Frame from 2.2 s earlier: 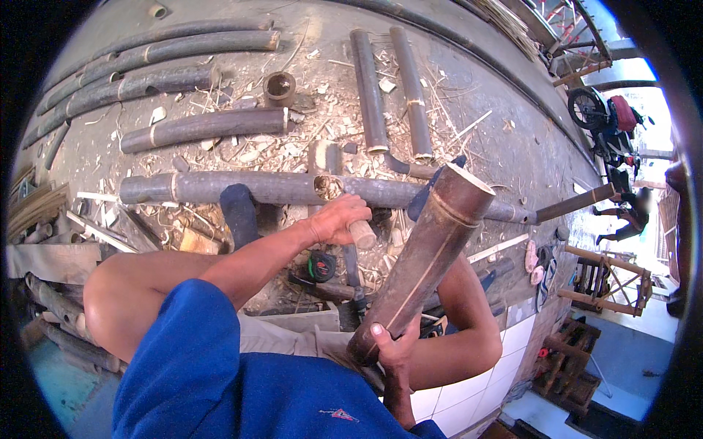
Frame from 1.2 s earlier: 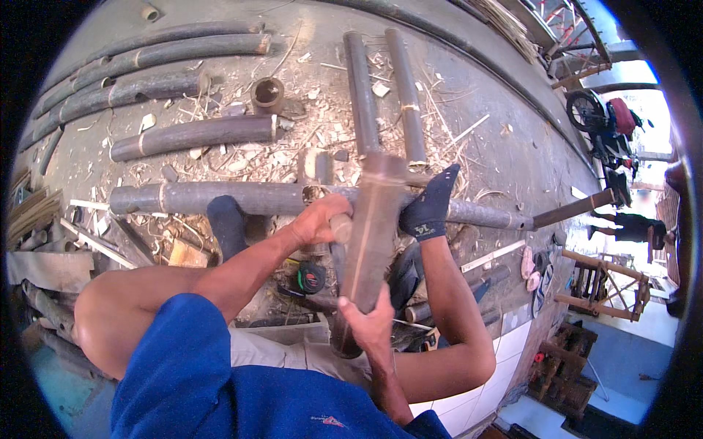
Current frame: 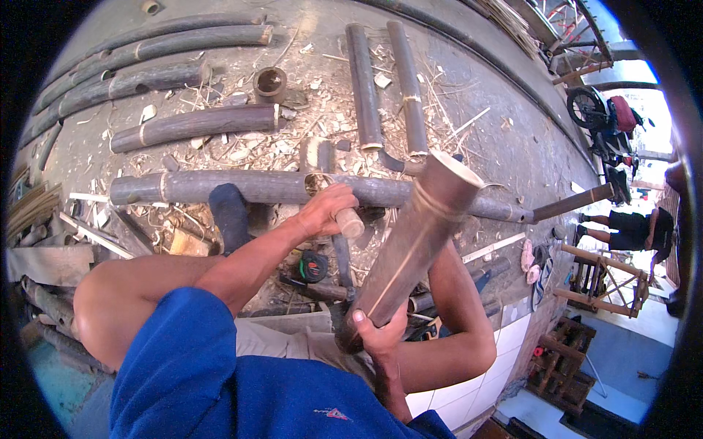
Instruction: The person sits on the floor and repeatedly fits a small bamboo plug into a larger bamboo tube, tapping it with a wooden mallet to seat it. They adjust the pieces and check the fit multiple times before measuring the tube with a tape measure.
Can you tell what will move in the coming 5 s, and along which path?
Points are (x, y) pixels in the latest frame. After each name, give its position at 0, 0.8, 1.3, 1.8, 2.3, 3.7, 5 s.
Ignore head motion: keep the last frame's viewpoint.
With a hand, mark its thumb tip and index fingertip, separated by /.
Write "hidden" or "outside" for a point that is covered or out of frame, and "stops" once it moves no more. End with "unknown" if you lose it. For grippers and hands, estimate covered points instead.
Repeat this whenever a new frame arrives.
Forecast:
thick short bamboo tube (mallet): (409, 250) (366, 227) (427, 233) (382, 211) (388, 213) (396, 248) (403, 242)
chisel with round wooden handle: (345, 216) (340, 198) (354, 205) (348, 177) (354, 198) (354, 220) (354, 224)
left hand: (352, 228)/(354, 207) (359, 212)/(358, 198) (361, 216)/(362, 195) (366, 192)/(368, 176) (368, 212)/(372, 195) (357, 229)/(358, 211) (349, 233)/(358, 211)
right hand: (349, 307)/(385, 278) (344, 278)/(370, 255) (367, 292)/(404, 265) (361, 265)/(399, 234) (373, 263)/(402, 234) (367, 293)/(398, 266) (368, 289)/(397, 263)

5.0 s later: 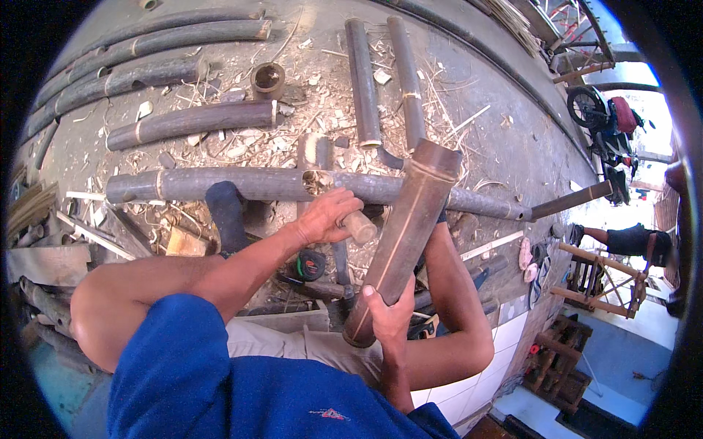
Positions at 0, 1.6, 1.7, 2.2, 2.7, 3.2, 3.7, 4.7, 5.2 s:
thick short bamboo tube (mallet): (402, 241) (351, 234) (310, 213) (227, 229) (291, 197) (257, 220) (258, 223) (280, 205) (392, 219)
chisel with round wooden handle: (353, 222) hidden hidden (292, 199) (302, 180) (282, 186) (286, 189) (294, 188) (334, 192)
left hand: (348, 231)/(357, 209) (334, 217)/(335, 194) (322, 209)/(323, 194) (313, 198)/(312, 183) (319, 188)/(314, 174) (305, 187)/(303, 176) (308, 191)/(308, 176) (314, 186)/(314, 173) (336, 203)/(338, 178)
right hand: (366, 288)/(395, 262) (326, 300)/(368, 257) (309, 289)/(352, 243) (282, 298)/(314, 242) (289, 274)/(323, 228) (283, 305)/(309, 248) (284, 304)/(310, 249) (285, 281)/(317, 229) (355, 289)/(394, 249)

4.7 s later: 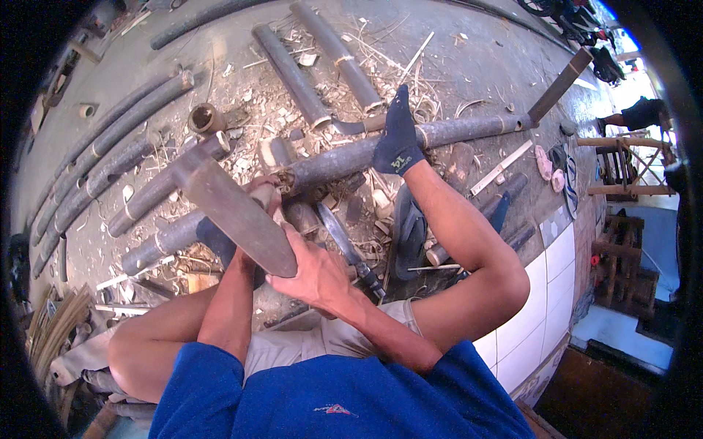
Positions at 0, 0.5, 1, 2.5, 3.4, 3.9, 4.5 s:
thick short bamboo tube (mallet): (242, 217) (349, 182) (386, 196) (343, 189) (330, 153) (277, 150) (302, 134)
chisel with round wooden handle: (261, 196) (301, 183) (325, 188) (309, 174) (251, 168) (260, 167) (249, 164)
left hand: (278, 187)/(273, 176) (309, 191)/(299, 169) (337, 193)/(324, 178) (324, 175)/(310, 163) (273, 156)/(268, 154) (285, 157)/(279, 152) (273, 159)/(267, 155)
right hand: (273, 281)/(287, 224) (339, 265)/(367, 211) (371, 275)/(402, 227) (347, 243)/(378, 189) (333, 208)/(360, 148) (334, 209)/(332, 141) (318, 185)/(345, 118)

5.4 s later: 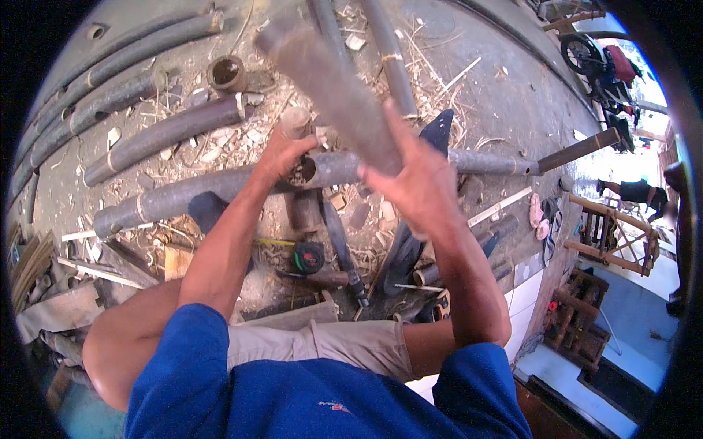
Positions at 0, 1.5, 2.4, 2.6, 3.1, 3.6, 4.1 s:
thick short bamboo tube (mallet): (351, 115) (339, 121) (389, 113) (404, 111) (332, 113) (439, 82) (362, 159)
chisel with round wooden handle: (295, 128) (294, 144) (272, 143) (271, 142) (334, 186) (334, 157) (331, 166)
left hand: (318, 139)/(318, 123) (318, 159)/(310, 147) (307, 138)/(294, 138) (301, 138)/(289, 139) (345, 190)/(341, 175) (345, 161)/(332, 146) (347, 174)/(344, 161)
right hand: (370, 170)/(400, 102) (352, 175)/(382, 112) unknown

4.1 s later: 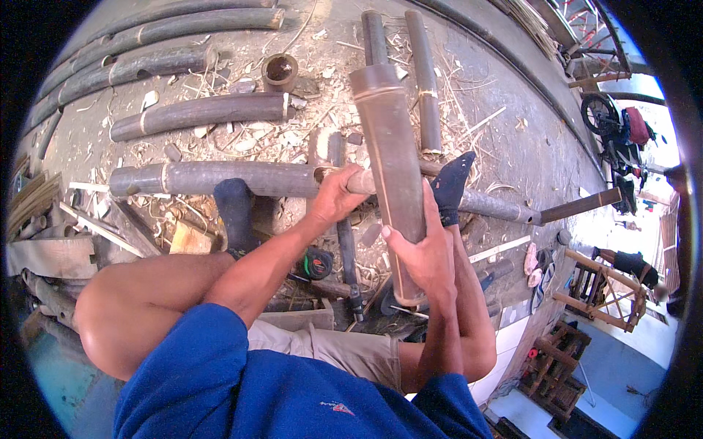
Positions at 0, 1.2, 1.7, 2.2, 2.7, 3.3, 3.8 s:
thick short bamboo tube (mallet): (393, 181) (399, 162) (400, 244) (390, 267) (390, 267) (386, 271) (429, 234)
chisel with round wooden handle: (358, 182) (313, 130) (326, 105) (297, 158) (299, 178) (298, 187) (324, 104)
left hand: (372, 193)/(371, 180) (339, 137)/(331, 140) (343, 126)/(330, 123) (290, 187)/(308, 154) (294, 192)/(303, 162) (282, 191)/(297, 168) (342, 115)/(324, 100)
right hand: (390, 234)/(426, 187) (385, 217)/(435, 168) (386, 280)/(415, 245) (375, 304)/(402, 271) (379, 299)/(398, 269) (375, 302)/(393, 272) (400, 288)/(428, 240)

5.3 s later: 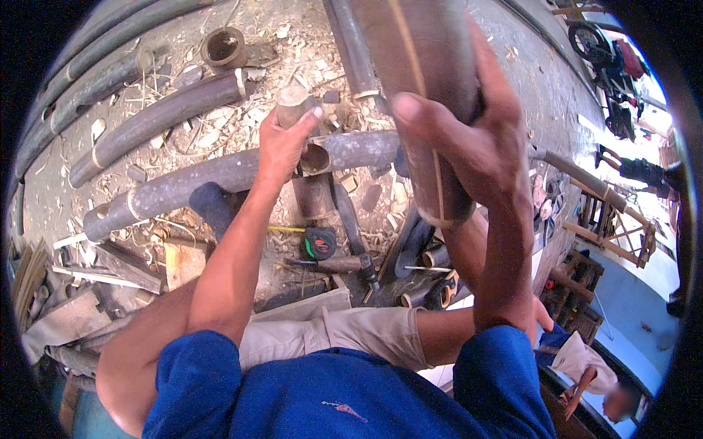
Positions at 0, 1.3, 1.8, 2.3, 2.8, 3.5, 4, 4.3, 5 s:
thick short bamboo tube (mallet): (423, 71) (342, 143) (402, 188) (430, 137) (360, 102) (380, 79) (356, 189) (358, 197) (421, 172)
chisel with round wooden handle: (292, 110) (306, 168) (293, 104) (304, 113) (315, 114) (317, 131) (319, 127) (320, 124) (324, 118)
left hand: (320, 110)/(309, 106) (329, 176)/(323, 149) (322, 114)/(311, 105) (334, 114)/(322, 114) (341, 116)/(330, 105) (338, 142)/(331, 126) (348, 178)/(344, 159) (335, 153)/(334, 137) (351, 129)/(338, 125)
right hand: (403, 106)/(430, 13) (360, 260)/(410, 173) (383, 264)/(432, 203) (401, 244)/(441, 180) (372, 175)/(394, 106) (374, 205)/(402, 124) (372, 271)/(408, 203) (369, 259)/(401, 201) (407, 250)/(446, 190)

